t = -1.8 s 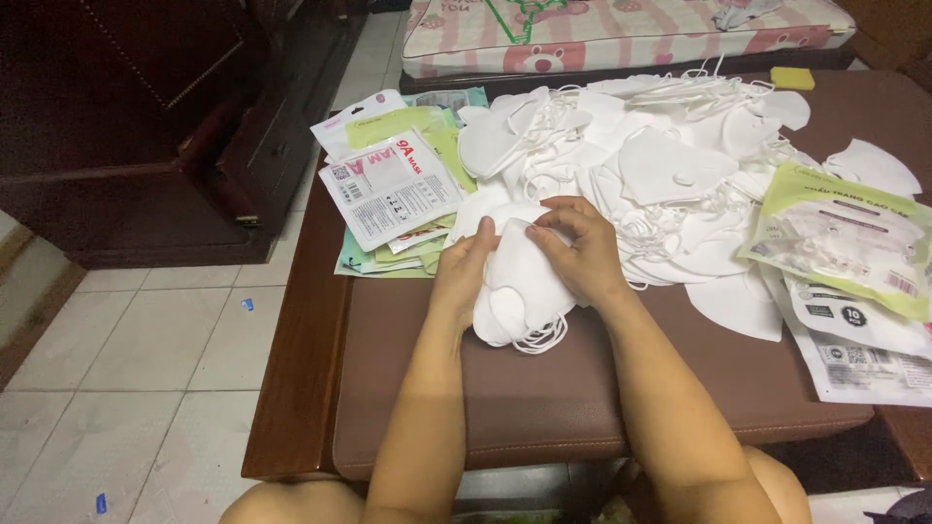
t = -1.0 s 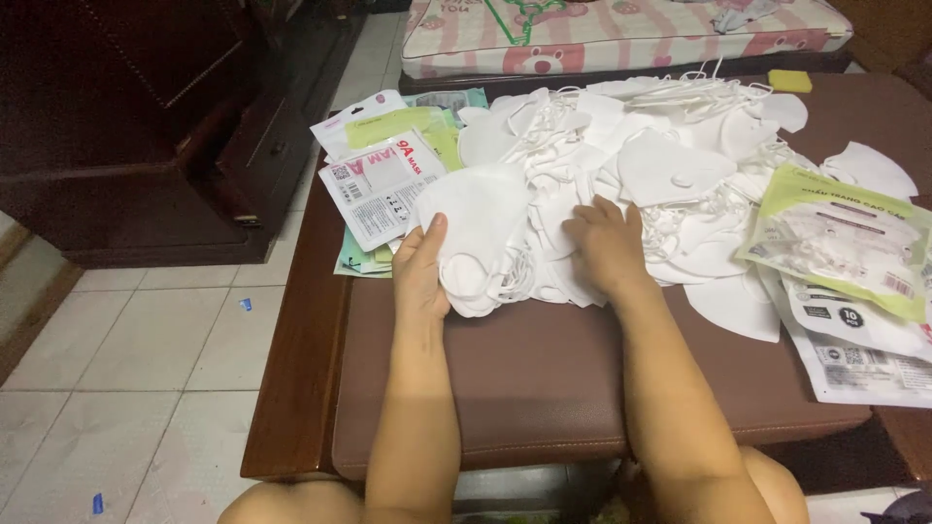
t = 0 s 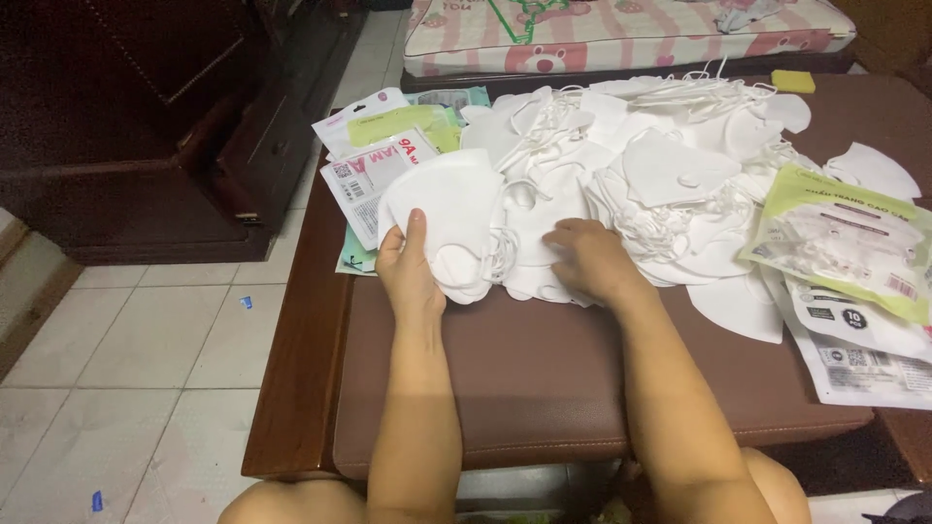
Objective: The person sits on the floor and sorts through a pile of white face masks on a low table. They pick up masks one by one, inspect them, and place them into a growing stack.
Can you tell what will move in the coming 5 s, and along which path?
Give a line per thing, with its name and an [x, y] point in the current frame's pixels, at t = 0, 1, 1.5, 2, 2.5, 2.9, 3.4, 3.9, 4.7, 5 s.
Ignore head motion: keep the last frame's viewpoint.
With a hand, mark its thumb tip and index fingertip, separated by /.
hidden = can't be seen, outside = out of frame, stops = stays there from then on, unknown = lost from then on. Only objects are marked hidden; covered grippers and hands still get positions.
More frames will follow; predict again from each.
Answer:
stack of white face masks: [449, 223] [498, 269] [452, 223] [429, 221] [495, 264] [476, 237] [462, 232] [475, 234] [467, 230] [467, 231]
white face mask: [536, 245] [517, 259] hidden hidden hidden hidden hidden hidden hidden hidden
white face mask: hidden hidden [538, 246] [555, 211] [509, 254] hidden hidden hidden hidden hidden
white face mask: hidden hidden hidden hidden hidden [568, 198] [569, 192] [545, 268] hidden hidden
left hand: [416, 206]/[421, 216] [501, 232]/[491, 230] [414, 206]/[411, 207] [405, 205]/[394, 206] [493, 232]/[480, 226] [451, 215]/[440, 213] [440, 211]/[427, 209] [468, 220]/[455, 215] [440, 210]/[430, 209] [443, 211]/[432, 209]
right hand: [558, 268]/[544, 244] [539, 224]/[535, 214] [561, 273]/[536, 242] [602, 194]/[595, 185] [548, 221]/[546, 208] [591, 257]/[564, 218] [597, 197]/[595, 189] [563, 232]/[564, 224] [551, 232]/[568, 192] [575, 210]/[568, 201]

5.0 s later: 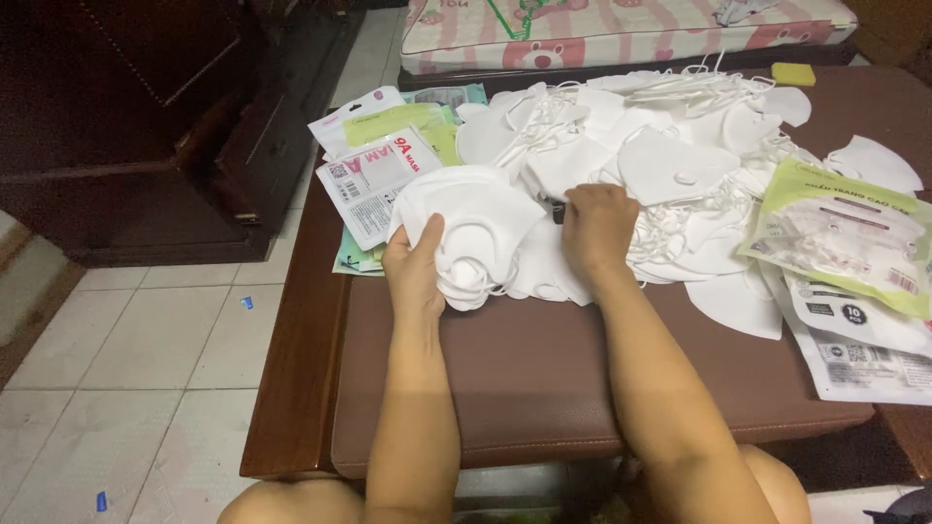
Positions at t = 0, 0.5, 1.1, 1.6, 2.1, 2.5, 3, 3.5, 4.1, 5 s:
stack of white face masks: [465, 230] [462, 232] [510, 263] [446, 218] [442, 218] [452, 222] [485, 232] [504, 242] [501, 239] [506, 251]
white face mask: [568, 175] [576, 261] [522, 266] hidden hidden hidden hidden hidden hidden hidden
white face mask: hidden hidden hidden [540, 265] [531, 248] [574, 206] [617, 224] [512, 235] hidden hidden
left hand: [440, 211]/[429, 208] [452, 215]/[439, 213] [514, 246]/[496, 231] [415, 209]/[404, 207] [409, 208]/[396, 204] [430, 212]/[406, 205] [464, 219]/[445, 212] [493, 225]/[475, 217] [480, 220]/[464, 212] [504, 230]/[494, 225]
right hand: [574, 208]/[566, 199] [594, 206]/[596, 205] [525, 234]/[532, 221] [531, 268]/[527, 239] [541, 250]/[535, 236] [606, 195]/[610, 185] [621, 203]/[614, 186] [543, 222]/[547, 208] [560, 277]/[566, 255] [560, 206]/[557, 211]

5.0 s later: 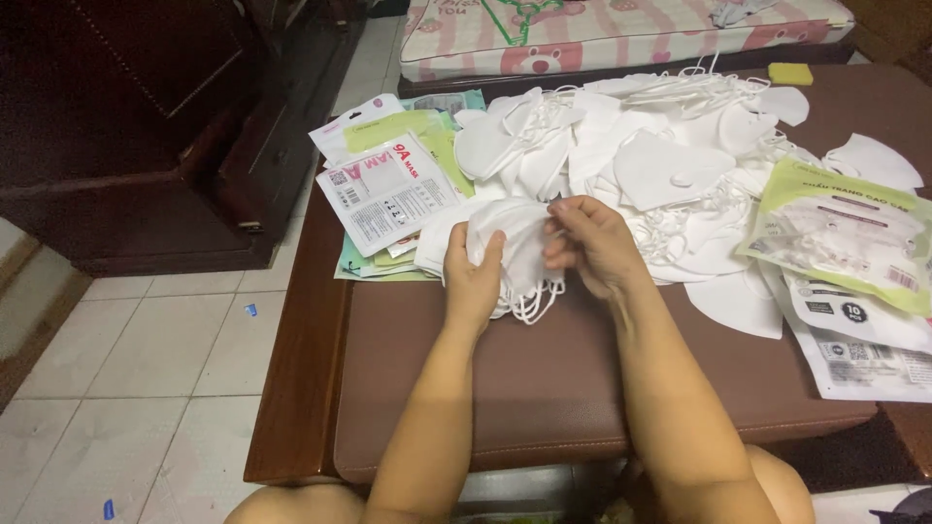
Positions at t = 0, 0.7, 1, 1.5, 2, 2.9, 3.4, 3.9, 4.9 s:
stack of white face masks: [502, 253] [510, 257] [511, 259] [513, 263] [504, 249] [428, 231] [488, 248] [404, 212] [483, 251]
left hand: [500, 233]/[490, 228] [510, 224]/[495, 209] [499, 225]/[490, 215] [497, 219]/[494, 208] [498, 231]/[443, 209] [417, 241]/[425, 224] [459, 217]/[465, 229] [377, 218]/[378, 213] [477, 219]/[474, 228]
right hand: [555, 208]/[552, 213] [524, 247]/[536, 214] [525, 246]/[540, 237] [530, 240]/[550, 230] [557, 211]/[564, 198] [540, 227]/[551, 217] [532, 222]/[534, 220] [495, 267]/[516, 225] [512, 243]/[524, 217]

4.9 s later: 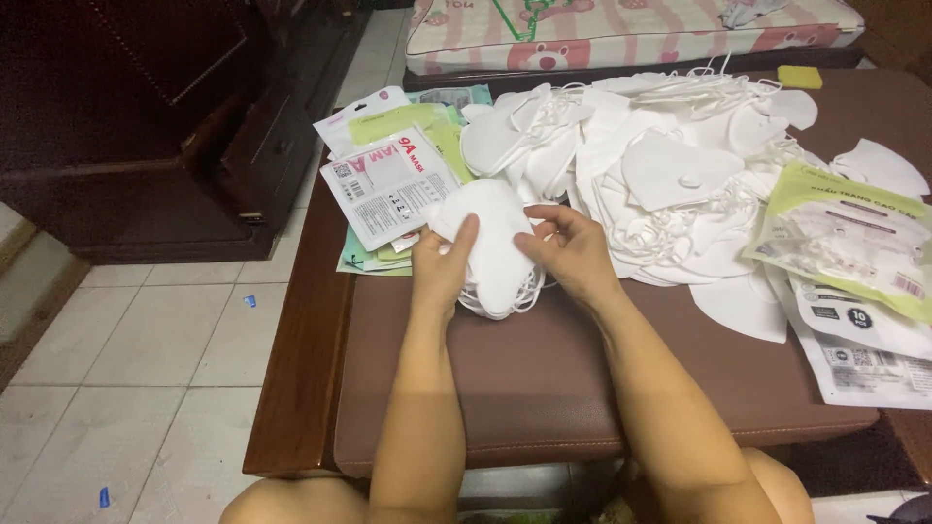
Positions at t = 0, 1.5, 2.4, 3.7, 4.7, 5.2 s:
stack of white face masks: [488, 247] [484, 236] [402, 208] [396, 207] [478, 230] [404, 208]
white face mask: hidden hidden hidden [496, 251] [486, 219] hidden
left hand: [482, 216]/[479, 224] [469, 222]/[459, 218] [383, 204]/[372, 204] [373, 205]/[365, 207] [472, 218]/[446, 209] [384, 208]/[376, 211]
right hand: [517, 241]/[530, 214] [531, 219]/[533, 221] [558, 205]/[560, 205] [490, 261]/[502, 250] [525, 222]/[534, 223] [496, 249]/[516, 214]

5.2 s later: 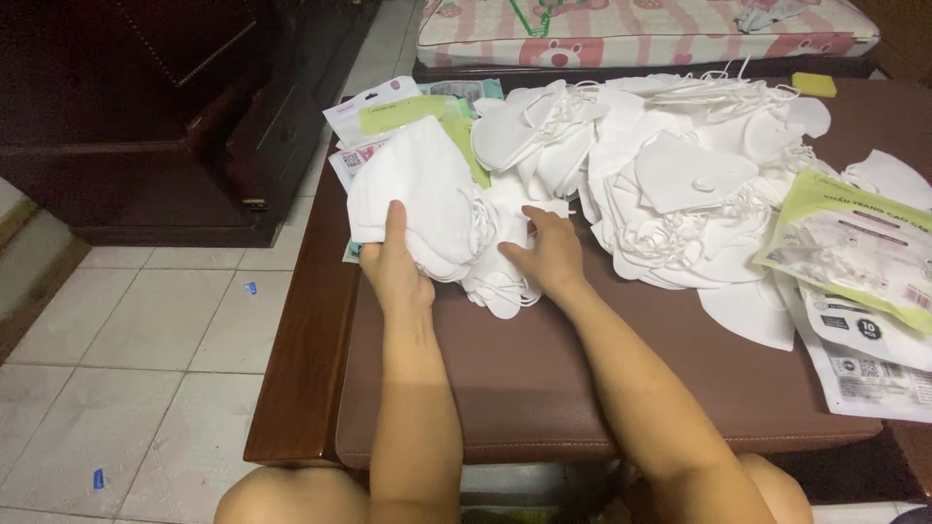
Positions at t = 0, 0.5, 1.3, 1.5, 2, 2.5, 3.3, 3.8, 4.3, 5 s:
stack of white face masks: [418, 199] [425, 202] [405, 199] [408, 197] [419, 202] [496, 220] [505, 224] [512, 240] [480, 212] [411, 225]
white face mask: [510, 233] [550, 194] hidden hidden hidden hidden hidden hidden hidden hidden
white face mask: hidden hidden [501, 240] [501, 240] [554, 180] [519, 205] hidden hidden hidden hidden
left hand: [399, 198]/[388, 201] [418, 197]/[394, 194] [375, 203]/[372, 203] [376, 200]/[374, 203] [403, 196]/[379, 194] [474, 209]/[461, 199] [491, 209]/[471, 204] [513, 223]/[492, 213] [443, 200]/[430, 189] [409, 211]/[325, 206]
right hand: [506, 244]/[527, 211] [604, 190]/[609, 183] [507, 238]/[532, 212] [506, 251]/[525, 219] [592, 186]/[600, 188] [558, 204]/[568, 200] [581, 194]/[584, 205] [555, 208]/[560, 217] [570, 195]/[572, 204] [520, 226]/[530, 207]

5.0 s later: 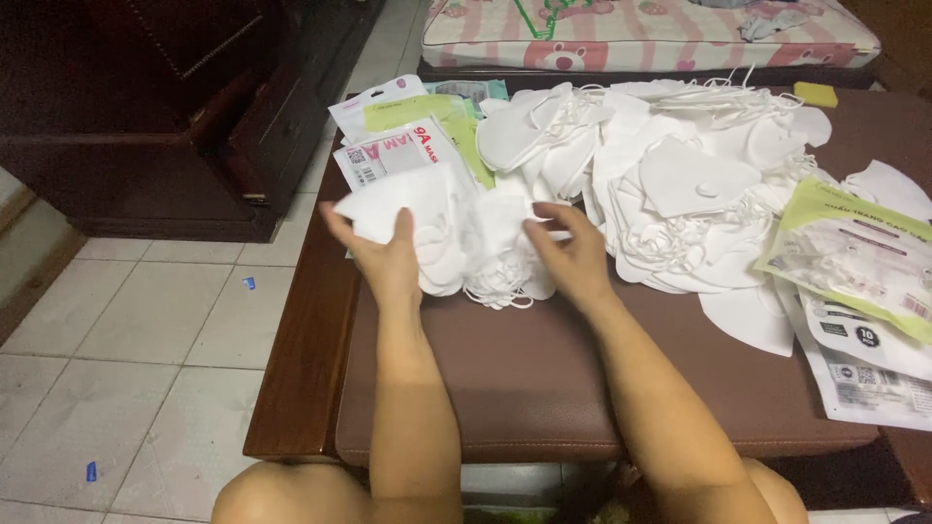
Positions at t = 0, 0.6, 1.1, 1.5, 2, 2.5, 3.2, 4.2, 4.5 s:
stack of white face masks: [415, 223] [451, 232] [483, 244] [460, 225] [423, 208] [457, 229] [422, 207] [479, 230] [459, 224]
white face mask: hidden hidden hidden hidden [517, 231] [501, 209] hidden hidden hidden
white face mask: hidden hidden hidden hidden hidden hidden [516, 237] [488, 211] hidden
left hand: [414, 208]/[329, 201] [413, 217]/[385, 166] [453, 230]/[469, 209] [426, 207]/[415, 212] [382, 197]/[378, 201] [427, 196]/[430, 199] [389, 197]/[377, 199] [455, 190]/[440, 190] [440, 199]/[412, 201]
right hand: [523, 226]/[534, 207] [539, 232]/[531, 221] [536, 235]/[524, 212] [541, 242]/[525, 202] [524, 247]/[521, 242] [535, 221]/[536, 209] [509, 263]/[506, 231] [516, 242]/[503, 219] [524, 235]/[523, 204]

